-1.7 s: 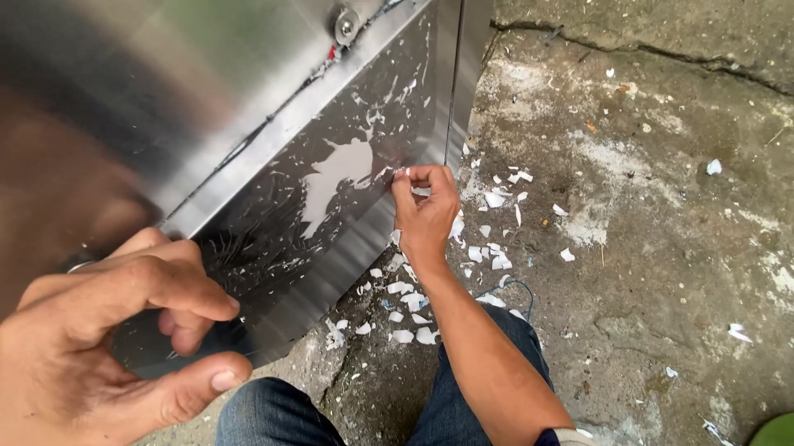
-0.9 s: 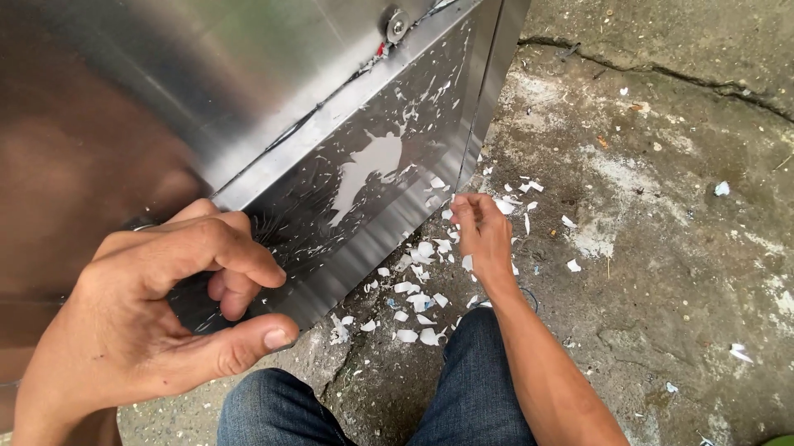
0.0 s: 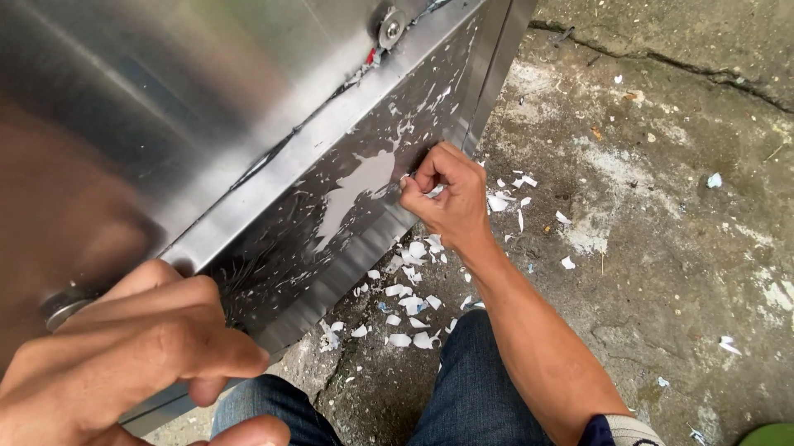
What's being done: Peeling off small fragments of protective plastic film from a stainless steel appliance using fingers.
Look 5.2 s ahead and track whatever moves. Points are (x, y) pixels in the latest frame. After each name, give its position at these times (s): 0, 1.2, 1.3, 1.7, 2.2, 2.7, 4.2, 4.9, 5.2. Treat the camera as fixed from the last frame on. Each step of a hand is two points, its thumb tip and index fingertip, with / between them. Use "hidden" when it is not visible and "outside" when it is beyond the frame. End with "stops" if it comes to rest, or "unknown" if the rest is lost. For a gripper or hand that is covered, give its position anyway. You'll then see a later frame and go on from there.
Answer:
white plastic film flake: (404, 181) (437, 247) (459, 247) (435, 234) hidden hidden hidden hidden hidden
left hand: (292, 419)/(259, 371) (271, 395)/(257, 358) (272, 392)/(254, 358) (275, 411)/(256, 368) (255, 375)/(240, 352) (239, 404)/(219, 385) (237, 394)/(225, 375) (243, 391)/(222, 368) (247, 402)/(233, 380)
right hand: (406, 184)/(423, 189) (435, 188)/(430, 189) (463, 199)/(460, 200) (425, 176)/(432, 182) (373, 242)/(381, 239) (317, 244)/(329, 252) (311, 242)/(328, 251) (312, 249)/(332, 251) (327, 238)/(331, 247)

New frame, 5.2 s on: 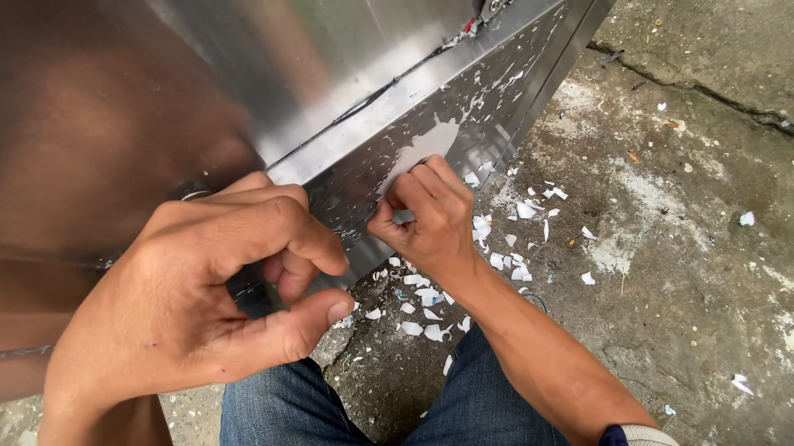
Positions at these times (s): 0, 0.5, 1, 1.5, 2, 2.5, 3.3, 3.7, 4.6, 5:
white plastic film flake: hidden hidden hidden (375, 282) hidden hidden (533, 277) hidden hidden hidden
left hand: (338, 315)/(331, 290) (331, 302)/(317, 283) (345, 293)/(328, 276) (341, 297)/(326, 275) (343, 304)/(331, 280) (340, 300)/(323, 279) (346, 296)/(332, 268) (350, 301)/(338, 276) (321, 311)/(314, 281) (324, 332)/(313, 303)
right hand: (388, 197)/(394, 205) (396, 196)/(409, 207) (399, 194)/(404, 197) (380, 204)/(387, 198) (392, 194)/(397, 198) (404, 194)/(411, 199) (542, 226)/(536, 246) (410, 193)/(421, 195) (392, 176)/(404, 191) (387, 184)/(399, 199)

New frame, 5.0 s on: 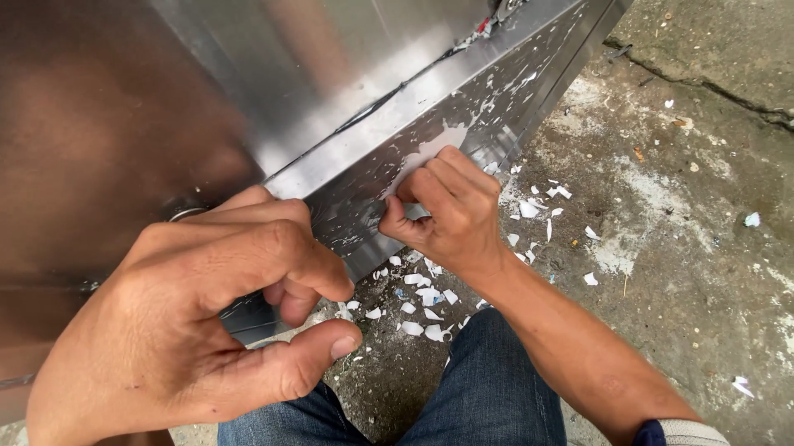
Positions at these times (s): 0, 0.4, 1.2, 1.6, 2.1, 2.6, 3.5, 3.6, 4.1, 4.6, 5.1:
left hand: (342, 346)/(332, 316) (342, 343)/(330, 315) (354, 326)/(348, 301) (355, 317)/(340, 301) (358, 330)/(346, 302) (347, 329)/(338, 300) (352, 350)/(343, 320) (351, 341)/(341, 311) (349, 326)/(337, 302) (354, 325)/(343, 292) (357, 335)/(347, 306)
right hand: (396, 189)/(408, 204) (390, 199)/(405, 207) (397, 192)/(409, 201) (406, 205)/(417, 212) (401, 193)/(412, 199) (390, 192)/(409, 201) (408, 186)/(413, 202) (404, 189)/(414, 205) (405, 189)/(413, 201) (398, 203)/(407, 203) (401, 197)/(405, 201)

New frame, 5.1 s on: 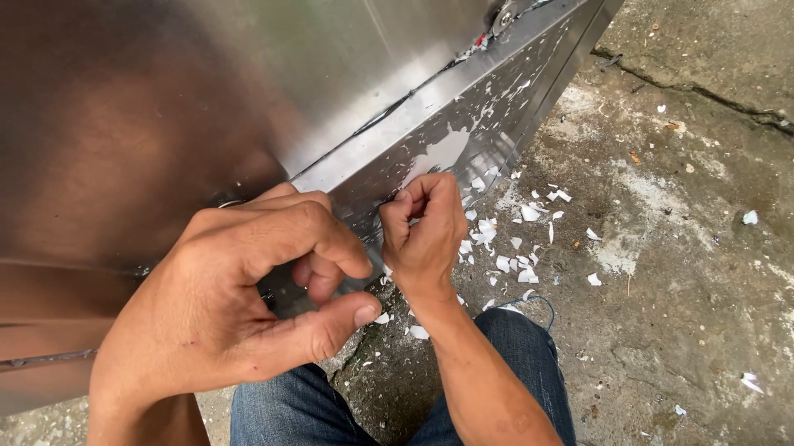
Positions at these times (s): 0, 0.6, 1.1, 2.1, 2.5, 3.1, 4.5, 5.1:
white plastic film flake: hidden (413, 292) (395, 282) (431, 297) (414, 277) (490, 295) hidden hidden
left hand: (365, 322)/(356, 294) (359, 316)/(347, 290) (359, 320)/(352, 287) (379, 314)/(369, 282) (373, 310)/(364, 281) (372, 304)/(359, 275) (365, 324)/(354, 298) (363, 317)/(352, 285)
right hand: (403, 197)/(407, 200) (414, 204)/(425, 205) (404, 199)/(408, 205) (416, 205)/(432, 205) (419, 195)/(421, 207) (472, 215)/(474, 207) (408, 193)/(424, 202) (410, 194)/(427, 205)

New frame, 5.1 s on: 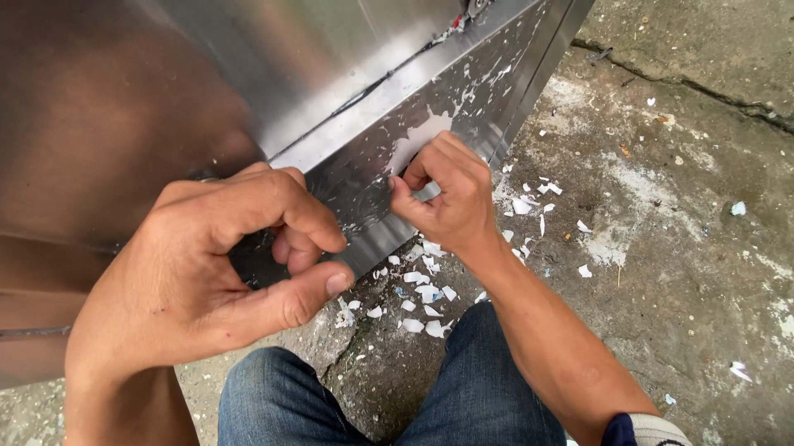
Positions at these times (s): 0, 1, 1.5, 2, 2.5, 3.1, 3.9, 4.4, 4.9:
white plastic film flake: hidden (396, 265) (384, 244) (394, 246) (465, 249) hidden hidden hidden hidden
thin white film strip: hidden (402, 167) (404, 168) (413, 172) (478, 178) hidden hidden hidden hidden
left hand: (342, 291)/(330, 260) (354, 283)/(340, 254) (363, 292)/(353, 256) (355, 293)/(347, 260) (351, 291)/(338, 258) (353, 298)/(342, 267) (342, 300)/(332, 267) (346, 299)/(341, 264) (345, 303)/(336, 275)
right hand: (395, 180)/(412, 190) (400, 178)/(412, 167) (408, 171)/(411, 173) (424, 172)/(424, 181) (488, 190)/(483, 174) (405, 184)/(418, 187) (420, 173)/(423, 185) (407, 181)/(420, 186) (419, 172)/(425, 184)

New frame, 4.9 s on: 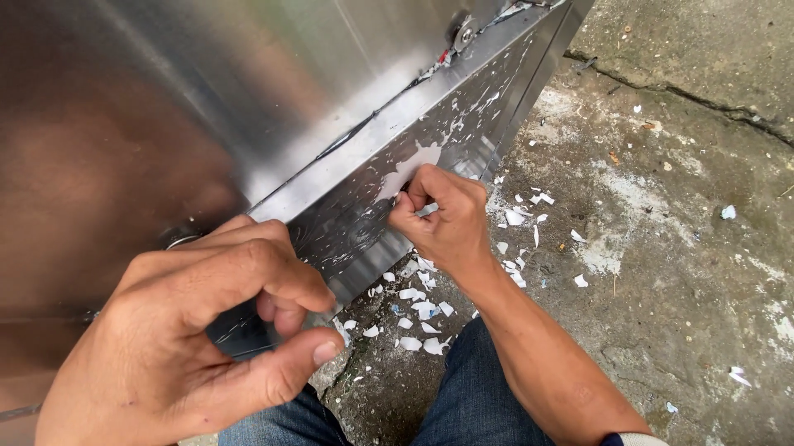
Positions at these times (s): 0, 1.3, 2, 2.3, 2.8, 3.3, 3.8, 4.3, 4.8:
white plastic film flake: hidden (412, 292) (497, 289) hidden hidden hidden hidden hidden (417, 290)
left hand: (332, 356)/(321, 329) (357, 342)/(341, 313) (349, 340)/(333, 315) (342, 336)/(332, 307) (327, 357)/(314, 335) (332, 334)/(319, 305) (330, 353)/(322, 323) (334, 366)/(322, 340) (336, 332)/(323, 309)
right hand: (407, 198)/(413, 210) (398, 207)/(418, 199) (489, 222)/(491, 213) (397, 202)/(408, 209) (388, 196)/(401, 206) (385, 192)/(398, 198) (394, 196)/(406, 203) (395, 195)/(407, 204) (406, 203)/(419, 183)

